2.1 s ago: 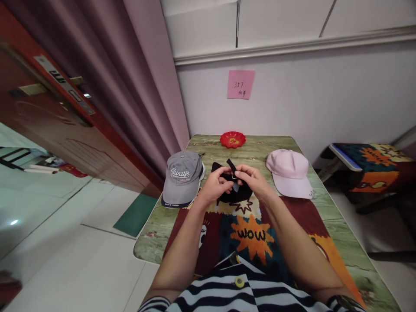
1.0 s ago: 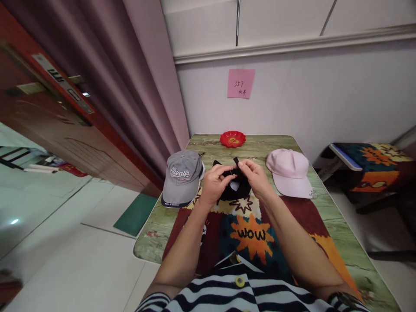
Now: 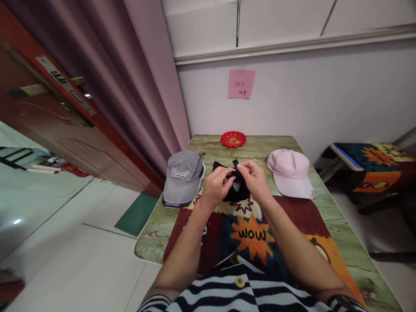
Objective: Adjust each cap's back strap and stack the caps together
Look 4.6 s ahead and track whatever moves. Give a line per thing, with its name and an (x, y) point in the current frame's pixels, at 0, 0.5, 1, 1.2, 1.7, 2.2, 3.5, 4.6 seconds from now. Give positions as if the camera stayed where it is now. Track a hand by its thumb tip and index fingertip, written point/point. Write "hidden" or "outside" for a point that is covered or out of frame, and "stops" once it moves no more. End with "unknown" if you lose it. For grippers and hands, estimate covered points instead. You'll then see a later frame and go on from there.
left hand: (233, 178)/(235, 171) (231, 176)/(228, 170) (229, 175)/(227, 169) (228, 175)/(227, 168) (230, 176)/(228, 169) (229, 176)/(230, 169) (235, 179)/(233, 179) (220, 177)/(220, 176)
right hand: (237, 164)/(240, 170) (235, 165)/(239, 167) (232, 170)/(235, 176) (232, 170)/(235, 175) (231, 171)/(236, 177) (232, 172)/(236, 176) (233, 177)/(233, 177) (233, 178)/(231, 172)

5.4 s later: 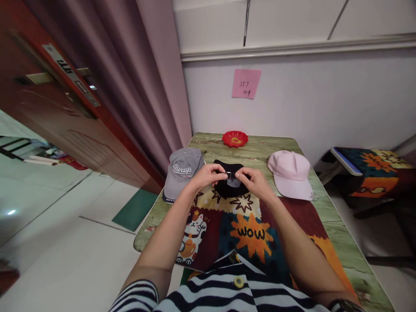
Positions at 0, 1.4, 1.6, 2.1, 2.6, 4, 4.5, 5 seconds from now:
black baseball cap: (230, 182) (242, 190) (239, 196) (230, 198) (304, 135) (289, 167) (285, 169) (292, 175)
left hand: (229, 177)/(225, 176) (207, 158)/(215, 158) (206, 163)/(224, 165) (203, 167)/(221, 166) (231, 198)/(230, 196) (231, 198)/(231, 197) (231, 200)/(232, 199) (228, 199)/(228, 195)
right hand: (236, 174)/(237, 181) (266, 163)/(259, 160) (259, 169)/(256, 166) (254, 205)/(250, 192) (317, 154)/(316, 147) (291, 173)/(312, 169) (280, 178)/(304, 178) (281, 178)/(312, 173)

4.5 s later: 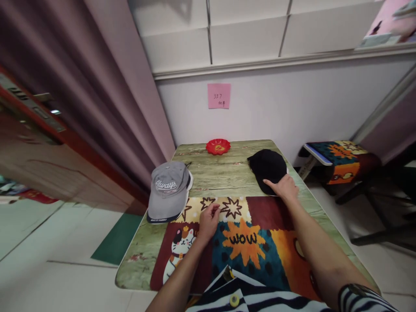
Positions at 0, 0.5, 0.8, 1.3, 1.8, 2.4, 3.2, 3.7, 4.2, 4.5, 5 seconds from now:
gray "Always" cap: (168, 189) (168, 189) (168, 189) (172, 192) (174, 191) (247, 256) (225, 222) (223, 225) (222, 228) stops
left hand: (220, 209)/(221, 208) (216, 209)/(217, 205) (171, 174)/(166, 170) (163, 173)/(162, 173) (168, 177)/(164, 179) (207, 208)/(221, 217) (215, 222)/(216, 206) (214, 211)/(214, 207) (214, 212)/(218, 206) (220, 213)/(220, 204) (221, 211)/(221, 205)
right hand: (265, 179)/(285, 176) (265, 179)/(289, 170) (244, 193)/(252, 182) (242, 197)/(246, 187) (233, 191)/(229, 188) (237, 191)/(227, 186) (249, 197)/(242, 197) (235, 201)/(235, 204) (221, 209)/(225, 212) (222, 208)/(228, 212) (229, 203)/(227, 207)

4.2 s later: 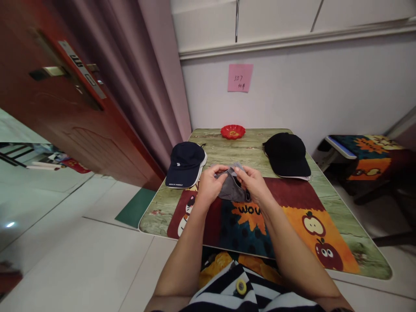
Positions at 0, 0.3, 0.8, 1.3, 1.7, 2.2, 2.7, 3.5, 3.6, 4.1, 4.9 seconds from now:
left hand: (226, 175)/(230, 170) (232, 175)/(232, 167) (233, 173)/(234, 167) (236, 174)/(232, 165) (237, 179)/(235, 170) (238, 181)/(234, 174) (235, 177)/(230, 178) (239, 185)/(233, 177) (240, 184)/(233, 177) (240, 181)/(236, 174) (237, 178)/(240, 173)
right hand: (234, 168)/(236, 175) (235, 167)/(239, 175) (242, 163)/(239, 170) (238, 168)/(240, 178) (236, 173)/(241, 182) (236, 173)/(233, 171) (230, 181)/(228, 174) (237, 177)/(236, 178) (238, 174)/(237, 179) (240, 171)/(240, 171) (243, 168)/(246, 174)

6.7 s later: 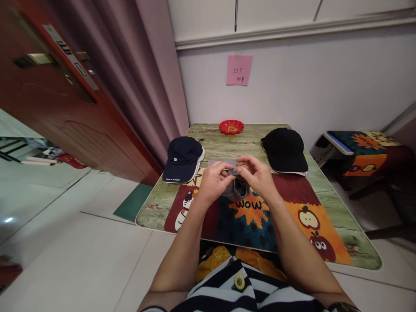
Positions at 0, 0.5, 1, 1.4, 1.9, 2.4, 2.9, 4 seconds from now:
left hand: (233, 176)/(234, 171) (230, 171)/(229, 167) (220, 173)/(224, 160) (219, 173)/(229, 164) (218, 173)/(226, 164) (234, 168)/(223, 169) (232, 169)/(225, 175) (227, 166)/(223, 171)
right hand: (234, 171)/(236, 164) (230, 174)/(229, 166) (232, 175)/(231, 171) (230, 176)/(230, 173) (231, 175)/(232, 173) (231, 174)/(228, 168) (230, 174)/(230, 172) (245, 175)/(244, 180)

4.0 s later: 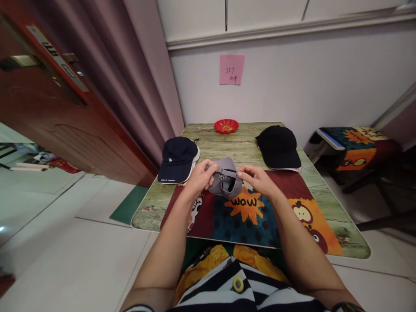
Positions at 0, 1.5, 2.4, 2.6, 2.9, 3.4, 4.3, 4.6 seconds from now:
gray "Always" cap: (225, 179) (226, 148) (230, 138) (251, 109) (280, 114) (277, 134) (270, 131) (267, 125)
left hand: (221, 164)/(217, 170) (205, 150)/(206, 157) (207, 142)/(216, 138) (221, 144)/(228, 147) (229, 168)/(228, 171) (226, 171)/(228, 173) (215, 160)/(214, 159) (174, 141)/(168, 139)
right hand: (238, 173)/(238, 178) (246, 151)/(243, 158) (246, 153)/(245, 152) (272, 120)/(271, 117) (295, 136)/(297, 133) (294, 149)/(303, 149) (265, 148)/(291, 138) (262, 147)/(283, 133)

